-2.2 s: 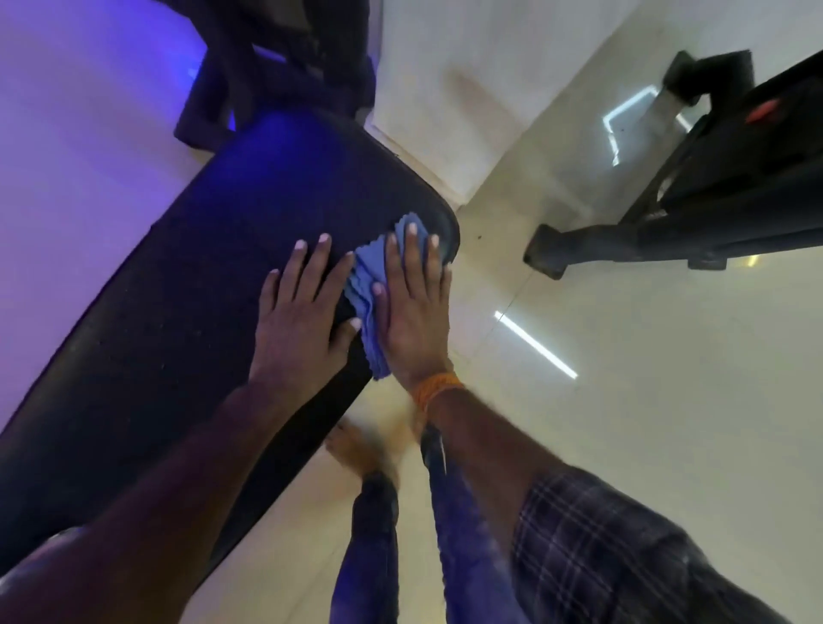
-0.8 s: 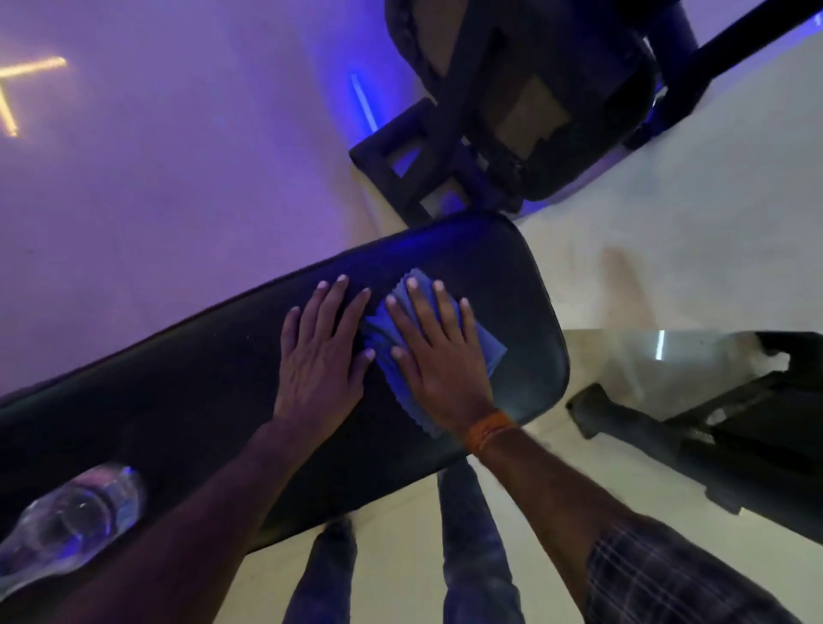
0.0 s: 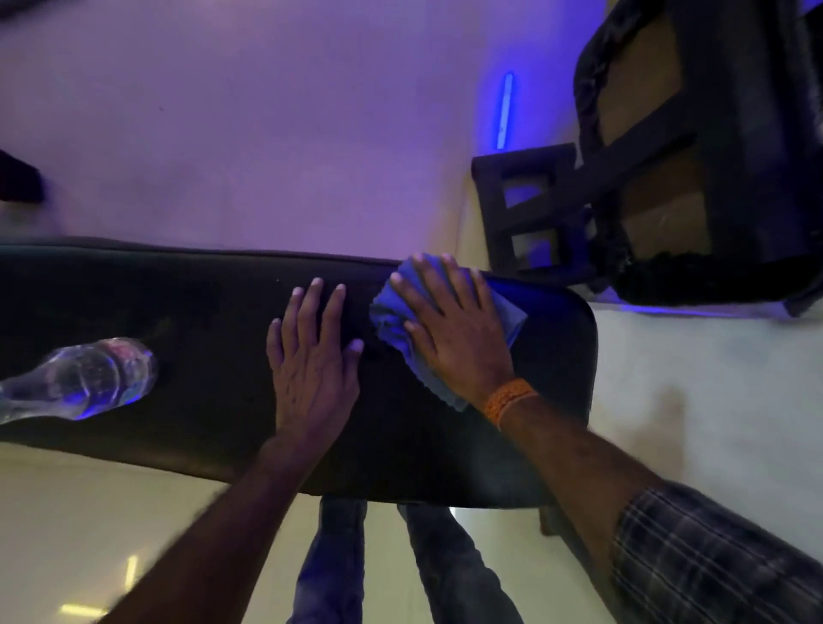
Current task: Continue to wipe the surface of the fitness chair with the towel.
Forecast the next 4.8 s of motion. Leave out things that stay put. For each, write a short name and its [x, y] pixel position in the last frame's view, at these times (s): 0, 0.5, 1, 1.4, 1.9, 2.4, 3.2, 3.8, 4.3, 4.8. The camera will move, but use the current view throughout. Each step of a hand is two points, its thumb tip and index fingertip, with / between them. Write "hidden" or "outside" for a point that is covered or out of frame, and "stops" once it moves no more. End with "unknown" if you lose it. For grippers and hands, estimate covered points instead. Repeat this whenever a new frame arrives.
blue cloth towel: [444, 324] [387, 304] [357, 312] [336, 316] [303, 300] [244, 287] [366, 355] [403, 348] [402, 460] [445, 464]
left hand: [350, 337]/[331, 288] [328, 341]/[295, 298] [282, 355]/[251, 315] [281, 367]/[238, 327] [280, 370]/[220, 333] [265, 364]/[200, 333] [327, 397]/[268, 354] [357, 433]/[321, 370] [342, 460]/[328, 401] [327, 470]/[320, 417]
right hand: [412, 314]/[405, 269] [348, 291]/[335, 248] [319, 338]/[301, 286] [310, 339]/[278, 303] [268, 317]/[234, 283] [202, 304]/[169, 270] [336, 368]/[312, 327] [372, 345]/[366, 301] [369, 457]/[374, 412] [420, 450]/[444, 414]

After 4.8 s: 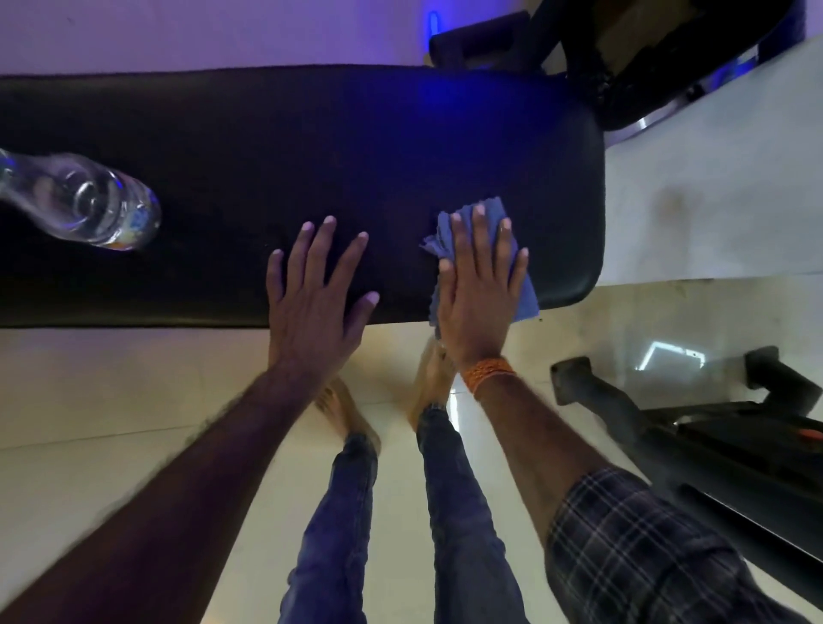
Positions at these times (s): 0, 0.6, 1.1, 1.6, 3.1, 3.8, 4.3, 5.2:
blue cloth towel: [482, 264] [441, 253] [400, 202] [384, 235] [381, 178] [353, 163] [315, 183] [290, 198]
left hand: [368, 286]/[350, 232] [322, 286]/[304, 239] [324, 282]/[299, 238] [320, 233]/[291, 210] [321, 264]/[281, 224] [294, 260]/[243, 218] [279, 271]/[219, 231] [260, 263]/[193, 242]
right hand: [455, 256]/[473, 213] [414, 239]/[426, 192] [364, 190]/[373, 140] [344, 245]/[335, 185] [329, 156]/[386, 121] [312, 169]/[318, 103] [279, 199]/[256, 143] [274, 229]/[223, 202]

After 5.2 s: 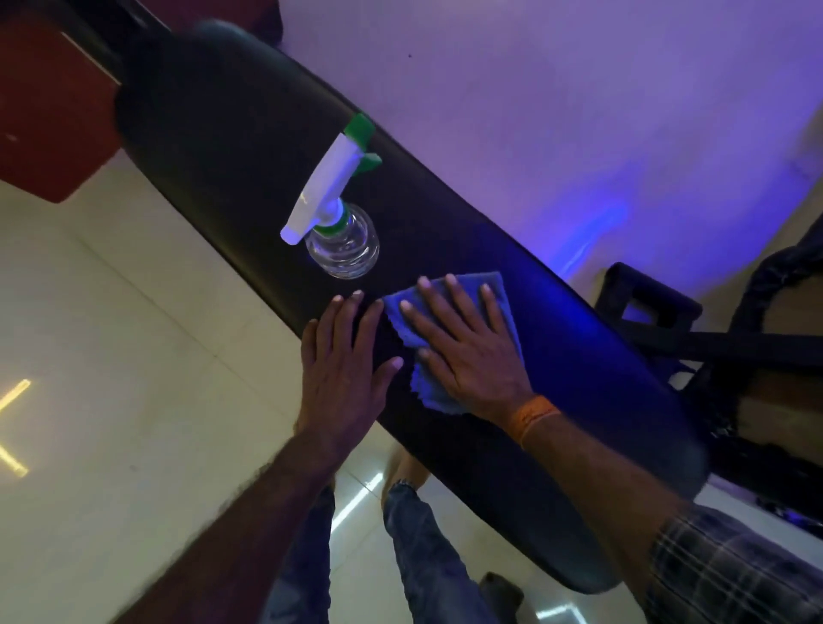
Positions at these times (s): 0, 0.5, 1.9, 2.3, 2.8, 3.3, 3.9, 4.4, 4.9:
blue cloth towel: [457, 337] [467, 314] [458, 457] [438, 438] [377, 374] [383, 360] [352, 356] [330, 339] [345, 371]
left hand: [396, 357]/[370, 304] [379, 361]/[365, 305] [358, 383]/[387, 337] [345, 367]/[374, 333] [303, 345]/[333, 309] [285, 337]/[315, 296] [278, 314]/[303, 280] [273, 310]/[293, 273] [299, 345]/[323, 305]
right hand: [426, 343]/[414, 299] [436, 304]/[434, 257] [431, 436]/[470, 412] [419, 420]/[462, 410] [349, 349]/[389, 326] [371, 334]/[409, 307] [330, 338]/[360, 308] [291, 321]/[328, 295] [319, 360]/[351, 332]

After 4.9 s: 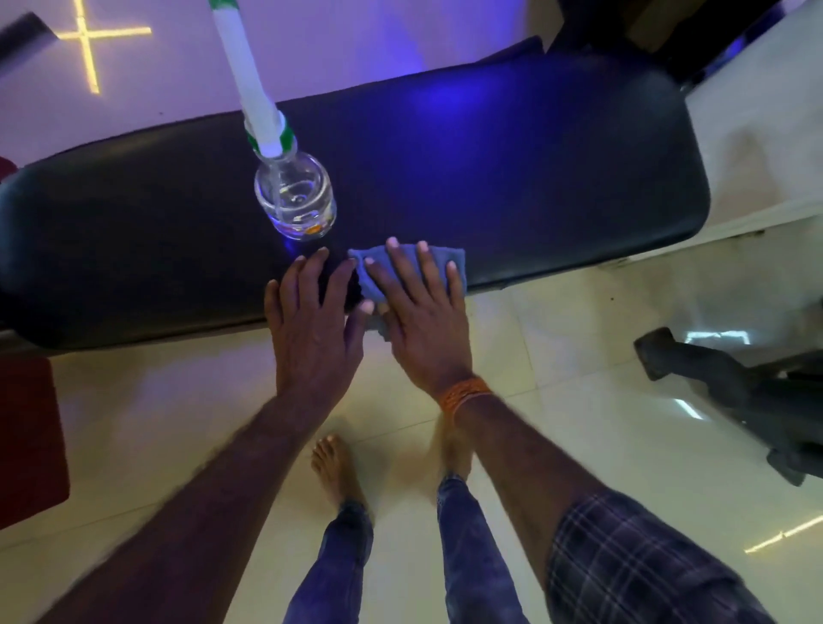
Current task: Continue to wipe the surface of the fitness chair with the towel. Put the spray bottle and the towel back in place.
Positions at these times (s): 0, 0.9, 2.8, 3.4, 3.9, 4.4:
blue cloth towel: [409, 283] [370, 278] hidden hidden hidden hidden
left hand: [361, 298]/[340, 261] [329, 305]/[306, 272] unknown
right hand: [385, 300]/[379, 255] [346, 306]/[332, 263] unknown

